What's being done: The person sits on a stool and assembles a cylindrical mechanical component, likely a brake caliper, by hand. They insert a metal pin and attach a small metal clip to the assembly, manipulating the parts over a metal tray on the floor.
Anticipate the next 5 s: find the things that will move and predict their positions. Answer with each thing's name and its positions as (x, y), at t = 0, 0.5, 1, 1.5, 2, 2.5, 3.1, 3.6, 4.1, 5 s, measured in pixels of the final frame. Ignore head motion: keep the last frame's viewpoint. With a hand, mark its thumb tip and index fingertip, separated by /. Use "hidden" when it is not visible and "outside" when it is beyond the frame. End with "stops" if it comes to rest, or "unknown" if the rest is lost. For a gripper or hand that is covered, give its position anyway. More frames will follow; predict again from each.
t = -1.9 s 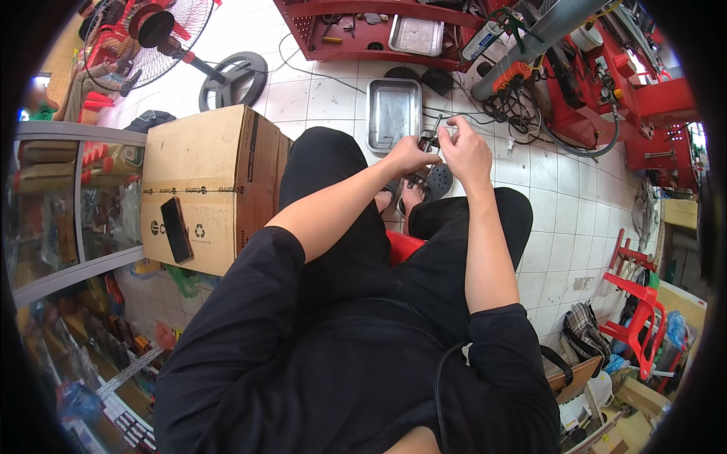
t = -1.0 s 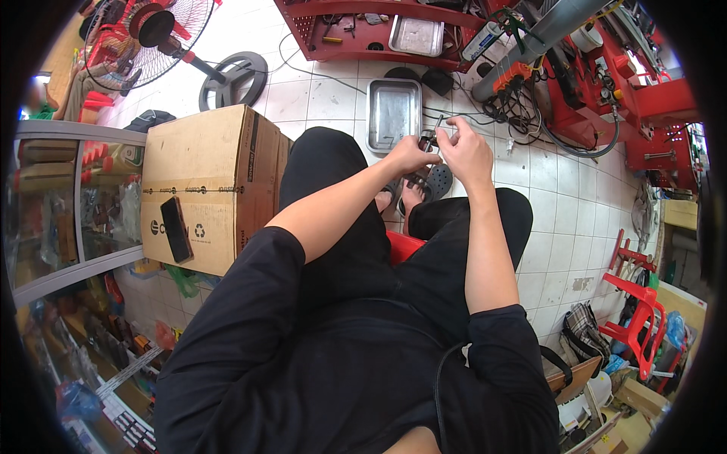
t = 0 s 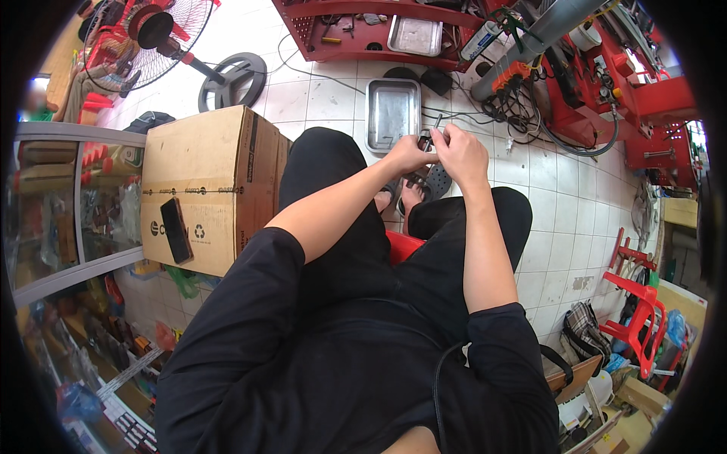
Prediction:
cylindrical metal assembly with rods: (420, 159) (420, 159) (420, 159) (428, 154) (426, 145) (423, 141) (428, 150) (427, 146) (407, 123) (406, 112)
small metal bolt: hidden hidden hidden hidden hidden (465, 132) (450, 124) (443, 121) hidden hidden
left hand: (440, 159)/(425, 155) (438, 158)/(425, 155) (438, 160)/(425, 157) (443, 158)/(434, 150) (431, 134)/(441, 140) (419, 111)/(437, 131) (424, 118)/(445, 150) (421, 119)/(444, 144) (393, 92)/(418, 115) (389, 82)/(416, 102)
right hand: (438, 136)/(447, 135) (435, 136)/(446, 135) (437, 138)/(444, 134) (453, 124)/(457, 129) (454, 124)/(445, 126) (471, 125)/(470, 113) (458, 117)/(459, 111) (449, 121)/(451, 115) (485, 120)/(482, 112) (441, 177)/(441, 182)

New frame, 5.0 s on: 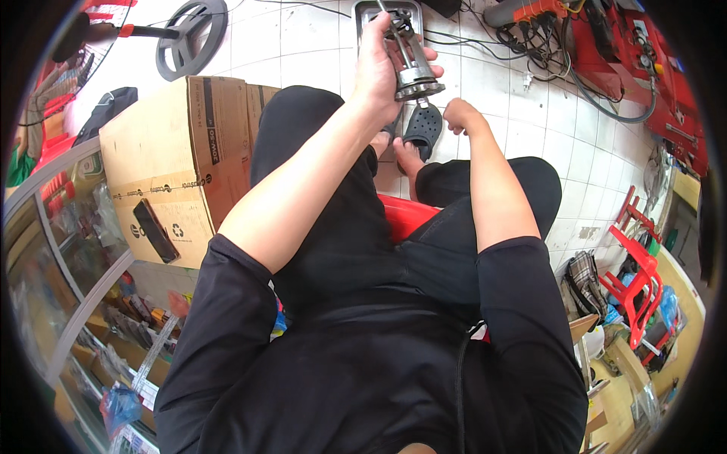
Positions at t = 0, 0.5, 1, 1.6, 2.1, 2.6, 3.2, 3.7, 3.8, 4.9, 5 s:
cylindrical metal assembly with rods: (409, 57) (407, 65) (409, 59) (409, 64) (409, 67) (415, 72) (420, 75) (421, 78) (420, 77) (415, 66) (414, 66)
left hand: (381, 16)/(422, 41) (382, 23)/(419, 49) (381, 18)/(421, 48) (389, 25)/(422, 58) (391, 29)/(422, 61) (397, 32)/(426, 65) (395, 34)/(430, 68) (401, 34)/(433, 71) (402, 34)/(433, 72) (390, 25)/(432, 51) (392, 24)/(433, 49)
right hand: (449, 118)/(449, 123) (416, 153)/(416, 154) (401, 157)/(406, 155) (399, 160)/(400, 165) (403, 159)/(403, 166) (401, 159)/(402, 163) (398, 159)/(401, 159) (399, 159)/(403, 158) (399, 159)/(404, 158) (460, 60)/(464, 49) (475, 66)/(481, 53)

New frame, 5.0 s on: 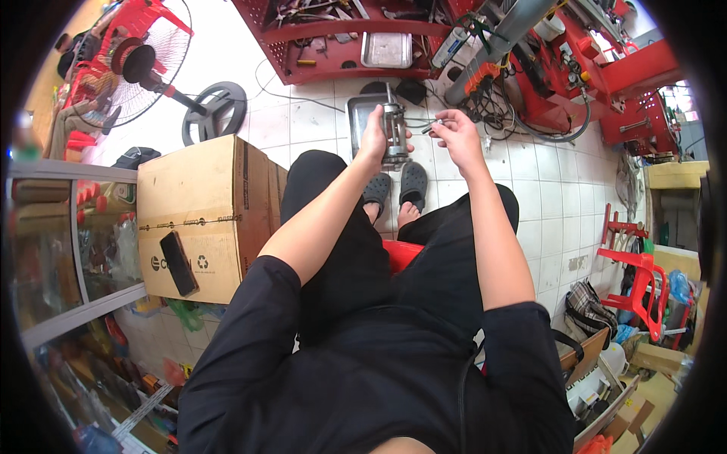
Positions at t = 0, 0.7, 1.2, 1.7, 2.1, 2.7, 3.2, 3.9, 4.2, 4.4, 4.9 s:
cylindrical metal assembly with rods: (393, 134) (409, 127) (399, 123) (394, 127) (398, 127) (398, 123) (396, 129) (400, 131) (392, 130) (396, 130) (398, 132)
small metal bolt: (431, 127) (434, 95) (418, 98) (414, 105) (417, 106) (423, 107) (420, 112) (415, 110) (413, 109) (412, 106) (410, 102)
left hand: (377, 106)/(404, 121) (391, 93)/(425, 113) (384, 95)/(405, 110) (381, 103)/(398, 115) (386, 101)/(403, 115) (390, 97)/(407, 113) (387, 102)/(404, 115) (390, 105)/(406, 118) (379, 103)/(400, 116) (380, 105)/(407, 117) (381, 104)/(410, 116)
right hand: (432, 127)/(435, 119) (438, 96)/(444, 90) (422, 99)/(429, 97) (417, 107)/(416, 101) (423, 97)/(426, 118) (423, 110)/(419, 106) (420, 111)/(419, 111) (422, 106)/(424, 111) (423, 112)/(423, 107) (416, 109)/(420, 104) (410, 108)/(406, 93)

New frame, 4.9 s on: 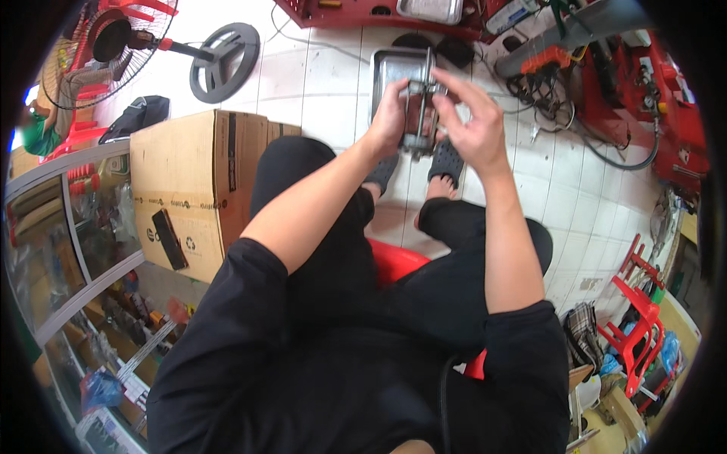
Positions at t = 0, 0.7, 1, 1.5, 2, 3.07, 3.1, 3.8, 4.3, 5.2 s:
cylindrical metal assembly with rods: (421, 117) (428, 116) (419, 115) (430, 122) stops
small metal bolt: (440, 90) (448, 89) (434, 85) (450, 93) (451, 101) (445, 107) (445, 107) (444, 105) (451, 110) (453, 107)
left hand: (402, 77)/(442, 97) (410, 76)/(449, 99) (402, 75)/(441, 96) (407, 81)/(452, 102) stops
right hand: (438, 98)/(436, 75) (435, 94)/(448, 88) (436, 94)/(436, 81) (440, 102)/(455, 86) (448, 110)/(463, 94) (445, 123)/(453, 106) (445, 122)/(454, 106) (447, 121)/(456, 102) (448, 118)/(463, 115) (453, 121)/(464, 111)

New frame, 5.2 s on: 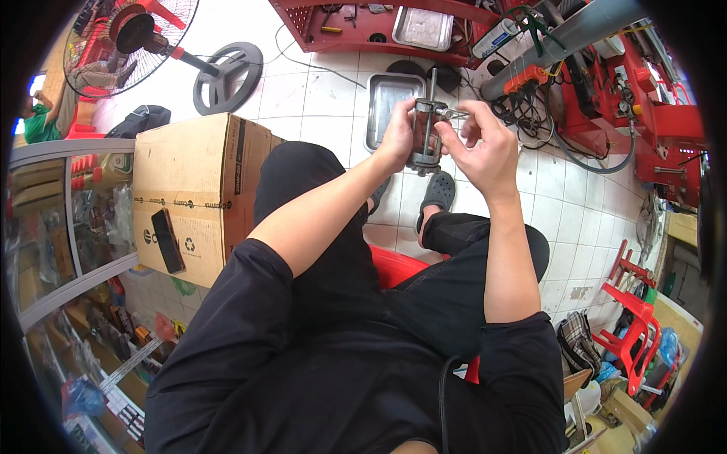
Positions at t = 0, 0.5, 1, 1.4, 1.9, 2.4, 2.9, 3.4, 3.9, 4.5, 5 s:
right hand: (448, 125)/(456, 116) (447, 125)/(459, 118) (449, 123)/(460, 116) (448, 121)/(460, 118) (458, 123)/(469, 118) (455, 116)/(466, 127) (456, 124)/(469, 121) (452, 121)/(462, 120) (455, 144)/(464, 128) (447, 128)/(465, 124) (455, 123)/(469, 132)

